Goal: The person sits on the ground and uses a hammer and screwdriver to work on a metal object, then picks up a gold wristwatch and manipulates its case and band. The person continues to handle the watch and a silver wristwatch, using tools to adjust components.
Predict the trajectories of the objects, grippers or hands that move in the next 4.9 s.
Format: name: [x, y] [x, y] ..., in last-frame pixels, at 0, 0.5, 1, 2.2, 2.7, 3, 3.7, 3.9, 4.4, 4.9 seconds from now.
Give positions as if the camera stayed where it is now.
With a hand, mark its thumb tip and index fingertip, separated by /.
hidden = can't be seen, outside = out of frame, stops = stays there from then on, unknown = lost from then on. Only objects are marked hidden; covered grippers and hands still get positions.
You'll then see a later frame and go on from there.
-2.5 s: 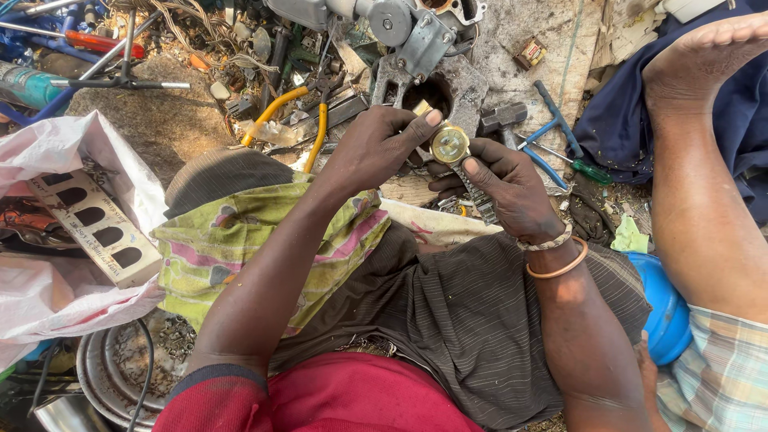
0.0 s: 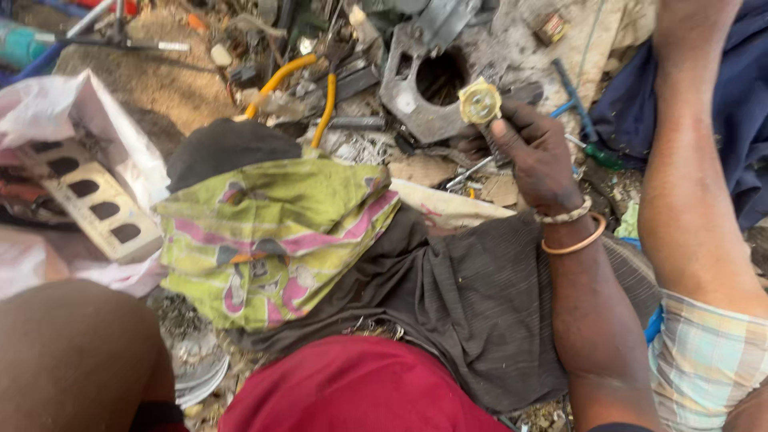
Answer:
gold wristwatch with metal band: [480, 103] [478, 110] [482, 101] [446, 60] [469, 113] [469, 106] stops
right hand: [497, 124]/[479, 110] [490, 123]/[474, 112] [497, 123]/[482, 108] [487, 130]/[483, 105] [470, 129]/[472, 111] [479, 120]/[478, 102] [491, 115]/[492, 112] stops

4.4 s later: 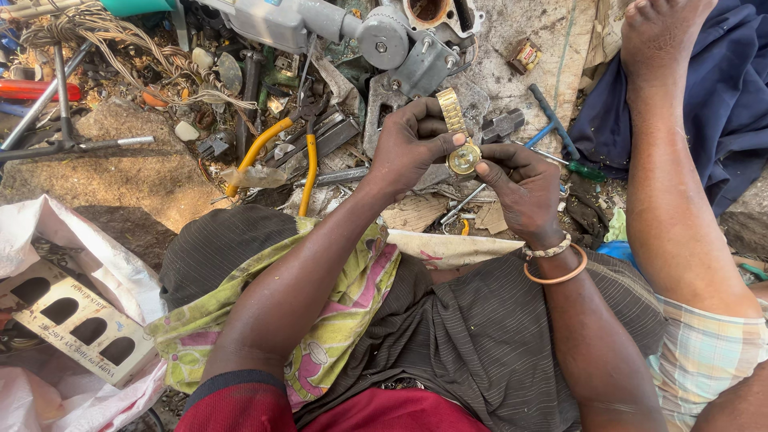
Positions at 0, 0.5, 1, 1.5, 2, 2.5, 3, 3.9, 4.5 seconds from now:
gold wristwatch with metal band: [463, 157] [463, 157] [460, 164] [457, 166] [452, 170] [441, 156] [446, 156] [453, 157] [454, 153]
left hand: [460, 138]/[455, 116] [461, 135]/[455, 117] [464, 145]/[462, 124] [465, 152]/[466, 131] [457, 153]/[458, 135] [441, 139]/[438, 123] [447, 139]/[441, 123] [456, 136]/[452, 121] [453, 129]/[452, 117]
right hand: [479, 166]/[479, 152] [477, 164]/[478, 152] [484, 165]/[478, 160] [473, 176]/[476, 151] [468, 176]/[469, 155] [463, 164]/[457, 159] [465, 160]/[459, 160] [476, 161]/[471, 157] [470, 168]/[470, 153]

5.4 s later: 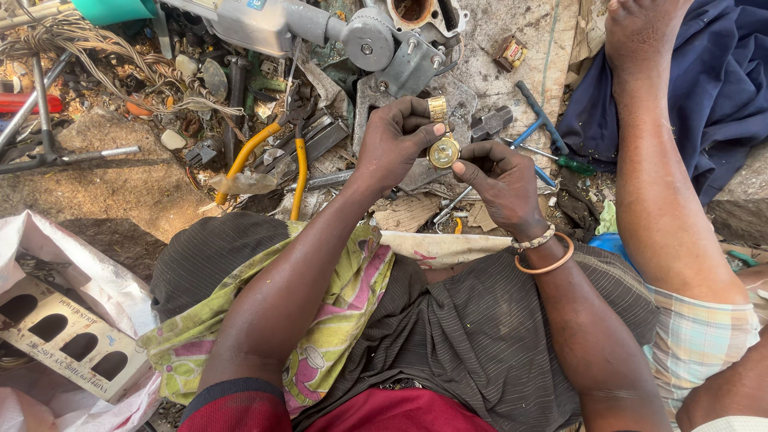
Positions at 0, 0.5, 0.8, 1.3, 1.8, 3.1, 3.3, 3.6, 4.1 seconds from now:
gold wristwatch with metal band: [443, 151] [445, 145] [455, 148] [458, 147] [459, 146] [463, 140] [460, 141] [463, 143] [469, 146]
left hand: [440, 129]/[440, 117] [437, 121]/[434, 113] [441, 124]/[441, 107] [438, 120]/[436, 109] [437, 118]/[435, 103] [454, 134]/[446, 99] [459, 141]/[449, 108] [460, 144]/[463, 111] [463, 154]/[462, 113]
right hand: [457, 167]/[460, 155] [449, 174]/[467, 138] [445, 173]/[468, 136] [447, 172]/[474, 134] [446, 171]/[474, 128] [478, 152]/[453, 160] [472, 155]/[449, 162] [474, 150]/[455, 150] [480, 147]/[461, 158]

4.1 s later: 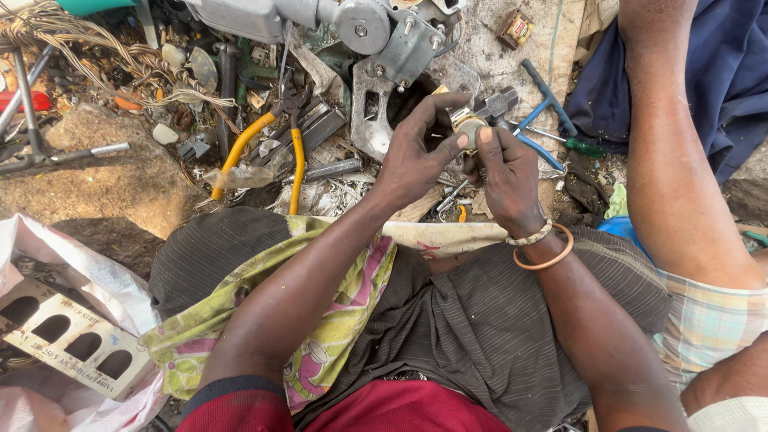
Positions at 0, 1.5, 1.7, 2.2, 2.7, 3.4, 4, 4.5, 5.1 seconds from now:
gold wristwatch with metal band: [472, 132] [464, 127] [460, 127] [449, 131] [455, 132] [454, 131] [364, 102] [340, 88] [357, 87]
yellow-handled screwdriver: hidden hidden hidden hidden hidden hidden [527, 209] [527, 209] [543, 159]
left hand: [466, 140]/[464, 97] [460, 132]/[445, 111] [459, 136]/[455, 120] [448, 137]/[460, 124] [449, 140]/[461, 115] [444, 121]/[447, 105] [360, 80]/[364, 71] [320, 63]/[342, 58] [333, 77]/[363, 60]
right hand: [483, 132]/[464, 144] [461, 146]/[455, 134] [460, 147]/[457, 131] [453, 154]/[456, 132] [457, 154]/[462, 127] [490, 173]/[508, 138] [634, 259]/[630, 225] [662, 252]/[634, 217] [516, 170]/[512, 153]

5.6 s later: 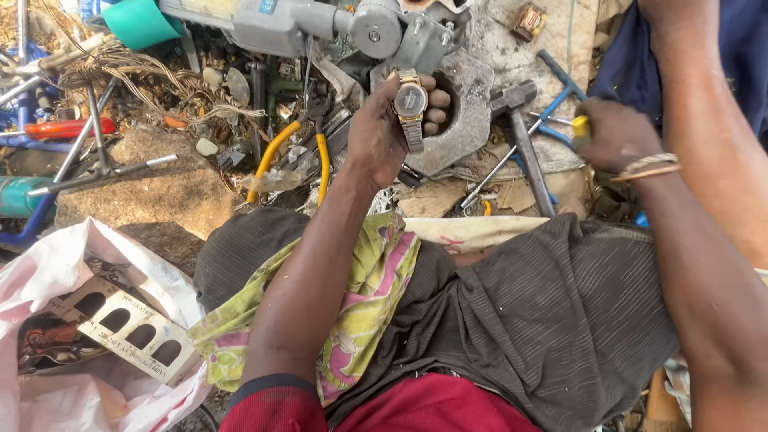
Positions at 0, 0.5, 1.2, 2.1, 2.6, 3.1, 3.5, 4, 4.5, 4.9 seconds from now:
gold wristwatch with metal band: [409, 101] [399, 97] [377, 88] [378, 100] [378, 106] [382, 105] [373, 97] [366, 96] [368, 96] [362, 92]
yellow-handled screwdriver: [576, 124] [610, 183] [470, 175] [461, 174] [460, 169] [464, 171] [463, 181] [456, 180] [444, 185] [442, 177]
left hand: [390, 73]/[430, 82] [370, 58]/[412, 75] [347, 51]/[390, 64] [361, 62]/[389, 82] [367, 67]/[384, 92] [362, 67]/[391, 86] [342, 58]/[382, 83] [343, 62]/[376, 94] [331, 63]/[373, 83] [324, 59]/[367, 79]
right hand: [576, 140]/[582, 115] [566, 205]/[563, 172] [487, 221]/[496, 192] [481, 219]/[486, 186] [485, 221]/[486, 188] [490, 221]/[493, 192] [496, 230]/[496, 200] [502, 226]/[493, 197] [477, 235]/[475, 204] [480, 232]/[474, 201]

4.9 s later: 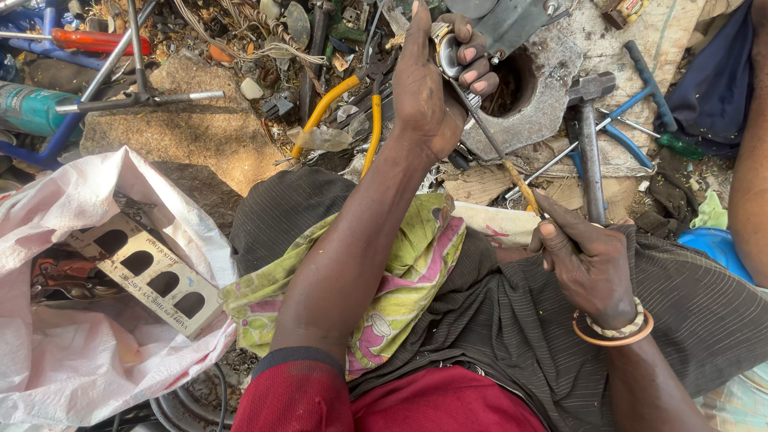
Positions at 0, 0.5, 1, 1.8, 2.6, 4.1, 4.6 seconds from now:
gold wristwatch with metal band: [448, 54] [435, 60] [414, 55] [487, 69] [525, 132] [549, 126] [561, 134]
yellow-handled screwdriver: [506, 163] [494, 171] [477, 170] [644, 137] [634, 162] [634, 162] hidden
left hand: [413, 7]/[457, 39] [407, 24]/[446, 50] [385, 31]/[426, 52] [470, 109]/[484, 95] [495, 117]/[497, 115] [498, 109]/[500, 105] [521, 156]/[539, 129]
right hand: [539, 229]/[537, 195] [526, 222]/[525, 191] [497, 231]/[507, 198] [650, 168]/[665, 155] [532, 145]/[543, 141] [580, 142]/[588, 142] [576, 135]/[566, 131]

